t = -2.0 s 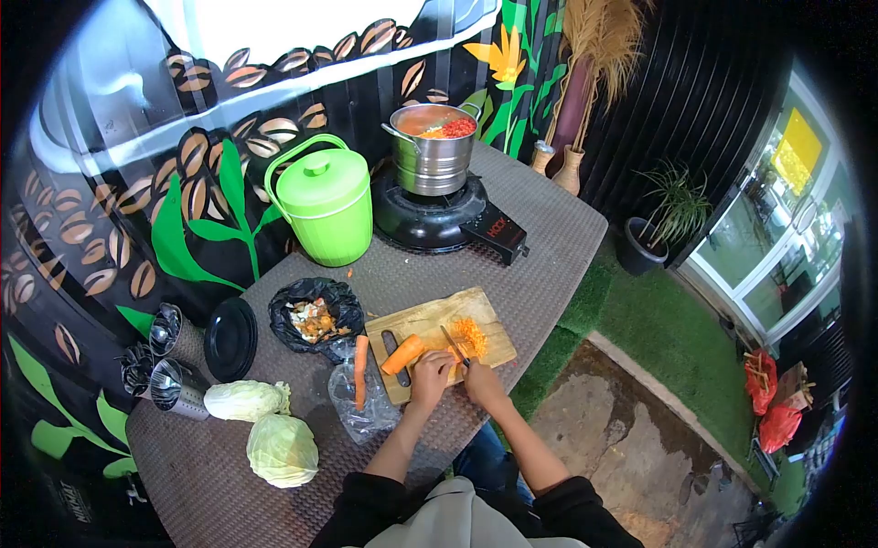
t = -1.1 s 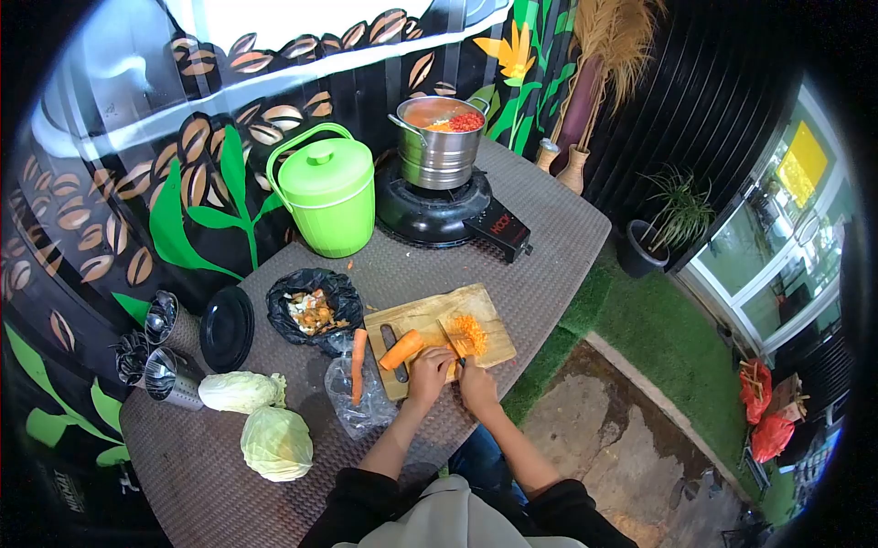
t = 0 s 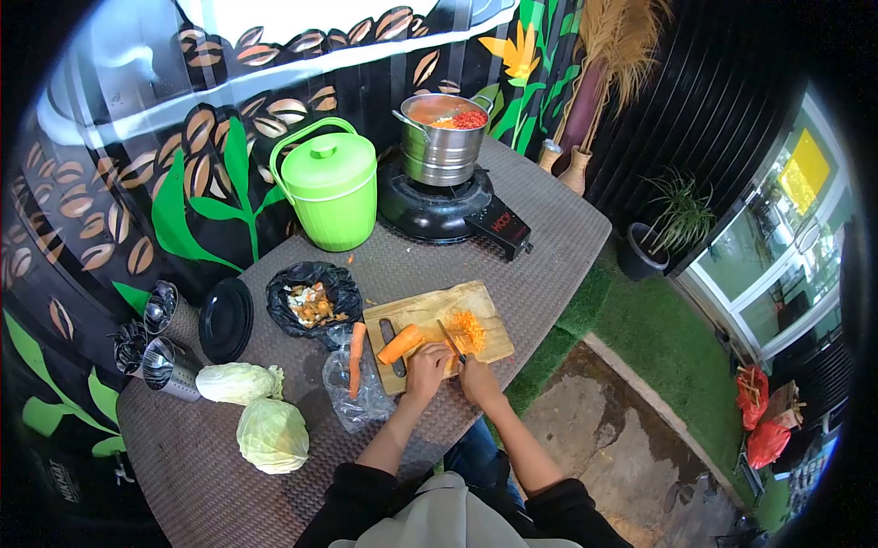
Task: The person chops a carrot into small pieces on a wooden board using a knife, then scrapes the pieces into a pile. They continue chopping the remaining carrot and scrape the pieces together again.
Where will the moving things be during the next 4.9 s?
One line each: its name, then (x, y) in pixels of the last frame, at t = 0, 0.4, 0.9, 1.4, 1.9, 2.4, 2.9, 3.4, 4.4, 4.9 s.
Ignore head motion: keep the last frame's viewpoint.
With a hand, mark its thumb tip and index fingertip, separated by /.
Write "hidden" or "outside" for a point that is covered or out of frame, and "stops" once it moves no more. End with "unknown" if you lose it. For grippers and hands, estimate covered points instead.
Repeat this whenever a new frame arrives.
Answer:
black-handled knife: (454, 347) (452, 345) (451, 349) (449, 345) (451, 344) (450, 345) (450, 348) (449, 349) (450, 352) (471, 364)
left hand: (447, 356)/(448, 351) (447, 356)/(449, 352) (447, 357)/(447, 353) (445, 359)/(447, 354) (446, 358)/(447, 354) (445, 359)/(448, 355) (446, 358)/(448, 354) (446, 358)/(447, 354) (448, 360)/(446, 355) (467, 367)/(456, 348)
right hand: (456, 364)/(468, 363) (456, 362)/(468, 364) (454, 364)/(466, 368) (455, 362)/(467, 363) (456, 359)/(467, 360) (454, 363)/(465, 364) (455, 366)/(467, 366) (452, 366)/(465, 364) (457, 366)/(470, 367) (482, 372)/(493, 362)

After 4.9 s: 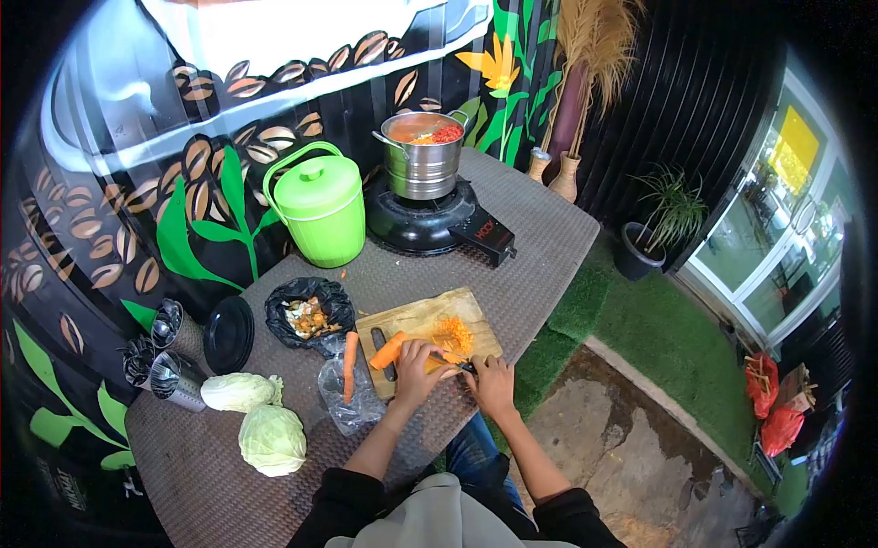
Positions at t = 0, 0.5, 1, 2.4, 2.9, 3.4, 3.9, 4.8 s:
black-handled knife: (457, 364) (462, 369) (456, 370) (475, 362) (475, 364) (469, 362) (458, 352) (464, 369)
left hand: (451, 367)/(439, 349) (453, 380)/(460, 358) (451, 367)/(453, 360) (432, 349)/(439, 341) (435, 360)/(430, 351) (429, 358)/(433, 352) (431, 361)/(431, 359) (433, 362)/(443, 339)
right hand: (468, 372)/(478, 362) (473, 376)/(477, 363) (466, 378)/(472, 364) (486, 376)/(496, 371) (483, 378)/(494, 375) (477, 376)/(486, 378) (467, 363)/(479, 363) (470, 388)/(476, 393)

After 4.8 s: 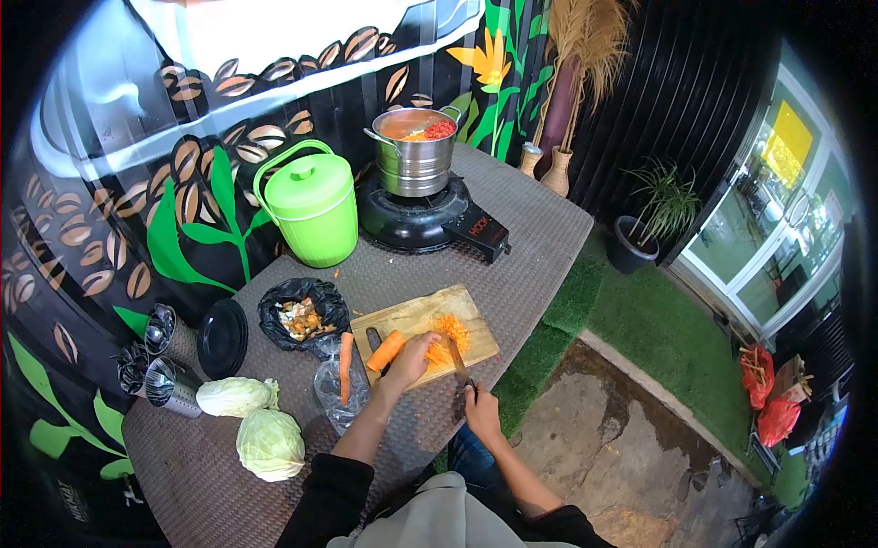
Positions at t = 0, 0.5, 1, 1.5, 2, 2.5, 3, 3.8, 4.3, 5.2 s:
black-handled knife: (461, 367) (453, 370) (447, 360) (449, 363) (447, 365) (450, 363) (445, 358) (438, 355) (437, 355) (433, 347)
left hand: (430, 361)/(439, 338) (434, 363)/(445, 342) (437, 363)/(437, 349) (438, 364)/(434, 348) (430, 367)/(432, 348) (431, 364)/(432, 350) stops
right hand: (468, 387)/(474, 392) (450, 388)/(455, 393) (446, 378)/(454, 379) (453, 378)/(459, 378) (449, 380)/(455, 381) (453, 380)/(458, 378) (448, 377)/(459, 380) (443, 374)/(453, 377) (438, 372)/(450, 377) (440, 366)/(451, 370)

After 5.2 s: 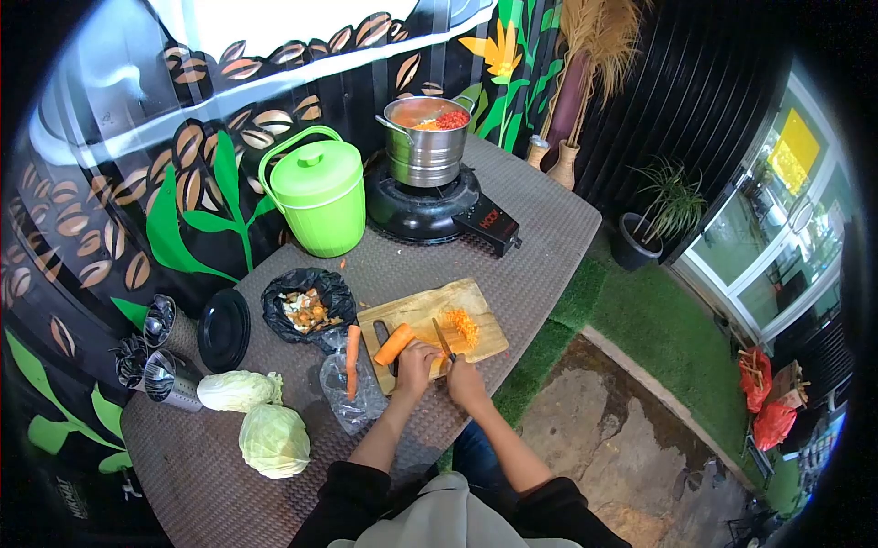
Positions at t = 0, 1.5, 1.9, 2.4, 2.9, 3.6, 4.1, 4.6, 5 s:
left hand: (436, 355)/(437, 350) (428, 360)/(434, 352) (430, 356)/(433, 350) (429, 356)/(430, 350) (429, 357)/(429, 352) (426, 357)/(428, 353) (427, 354)/(418, 347) (423, 358)/(422, 351) (428, 355)/(418, 342)
right hand: (450, 362)/(461, 366) (444, 364)/(456, 364) (444, 360)/(455, 363) (443, 363)/(455, 365) (441, 360)/(453, 365) (438, 370)/(451, 374) (436, 372)/(448, 375) (435, 374)/(448, 375) (438, 367)/(452, 367)

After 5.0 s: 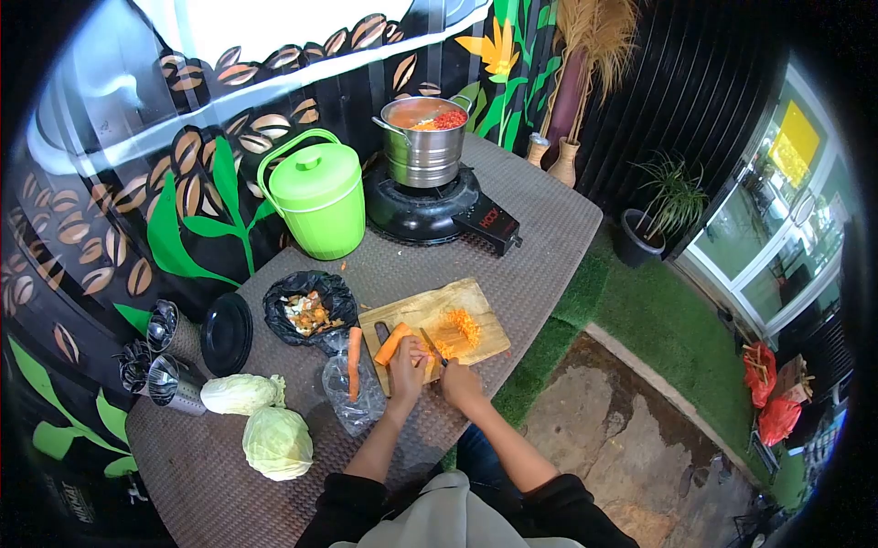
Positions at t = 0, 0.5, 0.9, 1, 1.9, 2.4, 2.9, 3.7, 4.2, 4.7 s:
black-handled knife: (435, 349) (447, 343) (439, 357) (450, 348) (456, 343) (463, 345) (459, 337) stops
bunch of carrot slices: (427, 362) (437, 356) (446, 350) (458, 344) hidden hidden hidden hidden hidden hidden
thick peeled carrot chunk: (392, 344) (392, 344) (392, 344) (392, 344) (392, 344) (394, 345) (430, 346) (438, 346) stops
left hand: (429, 355)/(419, 343) (432, 352)/(427, 352) (426, 356)/(422, 359) (427, 356)/(423, 359) (445, 353)/(444, 350) (440, 357)/(438, 348) (436, 355)/(432, 333) (442, 354)/(439, 332) stops
right hand: (439, 368)/(453, 368) (452, 363)/(461, 367) (444, 375)/(455, 377) (453, 367)/(465, 370) (465, 361)/(474, 364) (467, 362)/(475, 364) (468, 358)/(474, 362) (465, 358)/(475, 365) stops

